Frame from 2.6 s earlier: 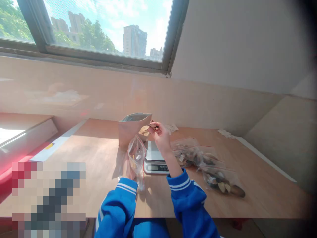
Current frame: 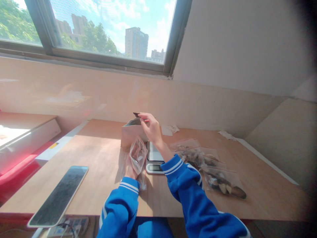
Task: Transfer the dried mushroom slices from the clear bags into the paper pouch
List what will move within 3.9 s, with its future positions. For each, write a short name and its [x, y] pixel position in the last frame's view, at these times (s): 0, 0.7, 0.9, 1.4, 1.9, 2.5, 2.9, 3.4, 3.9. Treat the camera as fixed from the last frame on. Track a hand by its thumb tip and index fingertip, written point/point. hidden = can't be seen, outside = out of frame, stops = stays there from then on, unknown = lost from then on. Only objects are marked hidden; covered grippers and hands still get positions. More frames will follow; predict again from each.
clear zip bag: [138, 157] [138, 158] [138, 157] [144, 156] [147, 151] [148, 154] [146, 153] [141, 157] [139, 157]
bunch of dried mushroom slices: [137, 115] [138, 122] hidden hidden hidden hidden hidden hidden hidden
bunch of dried mushroom slices: hidden hidden hidden hidden hidden hidden hidden [143, 157] [138, 111]
left hand: [136, 149]/[137, 145] [136, 149]/[139, 145] [136, 148]/[140, 144] [138, 150]/[144, 147] [138, 152]/[142, 148] [139, 150]/[145, 147] [137, 149]/[143, 145] stops
right hand: [143, 120]/[138, 117] [144, 121]/[141, 118] [143, 126]/[136, 124] [147, 156]/[145, 155] [146, 147]/[146, 150] [141, 163]/[139, 154] [140, 163]/[139, 158] [139, 160]/[139, 163] [140, 109]/[138, 110]

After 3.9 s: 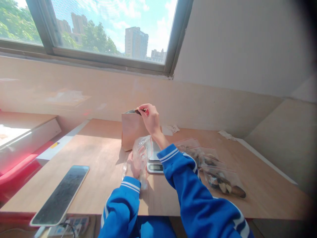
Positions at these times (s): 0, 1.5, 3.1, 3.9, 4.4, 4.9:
clear zip bag: [140, 157] [133, 156] [139, 157] [162, 171] [151, 173] [152, 166]
bunch of dried mushroom slices: [140, 111] [143, 147] hidden hidden hidden hidden
left hand: [137, 150]/[142, 145] [130, 151]/[133, 146] [132, 148]/[140, 144] [156, 157]/[159, 157] [147, 151]/[141, 152] [151, 175]/[148, 176]
right hand: [141, 109]/[139, 110] [144, 146]/[142, 149] [146, 123]/[145, 125] [176, 152]/[172, 150] [154, 181]/[155, 172] [163, 174]/[162, 174]

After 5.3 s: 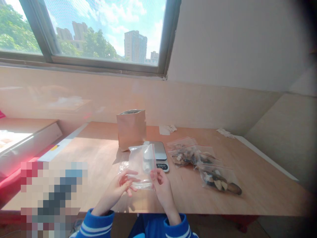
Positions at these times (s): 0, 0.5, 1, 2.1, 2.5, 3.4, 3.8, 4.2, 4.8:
clear zip bag: [142, 166] [149, 162] [135, 160] [130, 170] [127, 168] stops
clear zip bag: [186, 156] [186, 156] [186, 156] [186, 156] [186, 156] [187, 157] [190, 158] [178, 173] [151, 169]
left hand: [136, 181]/[138, 176] [136, 175]/[136, 170] [122, 172]/[120, 169] [133, 180]/[135, 173] [132, 177]/[135, 171] [122, 168]/[120, 161] [125, 170]/[123, 161] [152, 176]/[151, 164] [153, 177]/[149, 184]
right hand: [152, 173]/[152, 175] [159, 169]/[155, 169] [154, 166]/[151, 163] [179, 167]/[181, 161] [179, 167]/[181, 161] [185, 165]/[185, 165] [195, 167]/[196, 165] [196, 171]/[194, 169] [150, 177]/[153, 185]

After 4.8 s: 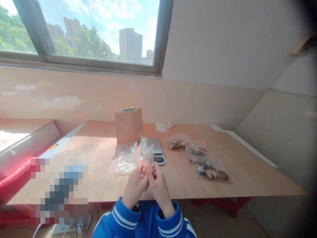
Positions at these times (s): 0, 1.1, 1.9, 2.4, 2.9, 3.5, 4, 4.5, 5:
clear zip bag: [148, 161] [160, 169] [134, 149] [136, 151] [139, 151] [135, 148] stops
bunch of dried mushroom slices: hidden [157, 162] [133, 145] [136, 144] [140, 145] [139, 144] [139, 145] [142, 143] [137, 107]
bunch of dried mushroom slices: hidden [157, 177] [134, 154] [135, 157] [137, 156] [136, 155] [135, 154] [136, 154] [132, 153]
left hand: [150, 168]/[147, 174] [134, 164]/[137, 175] [132, 148]/[139, 148] [136, 150]/[138, 147] [136, 152]/[138, 150] [133, 151]/[135, 146] [133, 151]/[133, 145] [134, 151]/[135, 146] [129, 151]/[132, 145]
right hand: [147, 167]/[150, 174] [181, 169]/[175, 178] [146, 147]/[140, 142] [136, 145]/[134, 144] [140, 145]/[138, 145] [138, 147]/[135, 143] [137, 149]/[136, 144] [140, 146]/[137, 145] [137, 109]/[133, 104]

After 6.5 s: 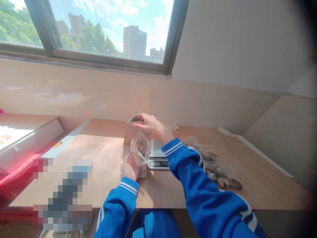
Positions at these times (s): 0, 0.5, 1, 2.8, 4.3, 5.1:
bunch of dried mushroom slices: [139, 157] [138, 158] [139, 159] [147, 140] [131, 116] hidden
right hand: [135, 123]/[136, 121] [144, 119]/[139, 117] [140, 157]/[138, 155] [143, 141]/[145, 138] [132, 116]/[132, 121] [150, 132]/[153, 132]

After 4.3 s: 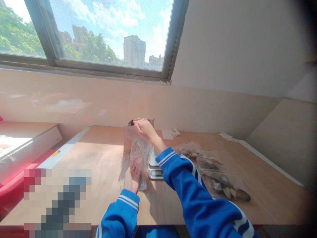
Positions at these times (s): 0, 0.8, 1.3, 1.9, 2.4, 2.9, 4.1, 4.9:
clear zip bag: [140, 158] [140, 161] [159, 167] [146, 168] [143, 172] [134, 170] stops
left hand: [134, 163]/[134, 159] [137, 164]/[136, 160] [140, 161]/[146, 157] [139, 150]/[142, 152] unknown
right hand: [133, 124]/[133, 129] [151, 140]/[154, 140] [166, 149]/[166, 151] [162, 170]/[156, 166] [157, 183]/[155, 181] [180, 157]/[183, 152] [184, 159]/[182, 155] [188, 161]/[185, 159]

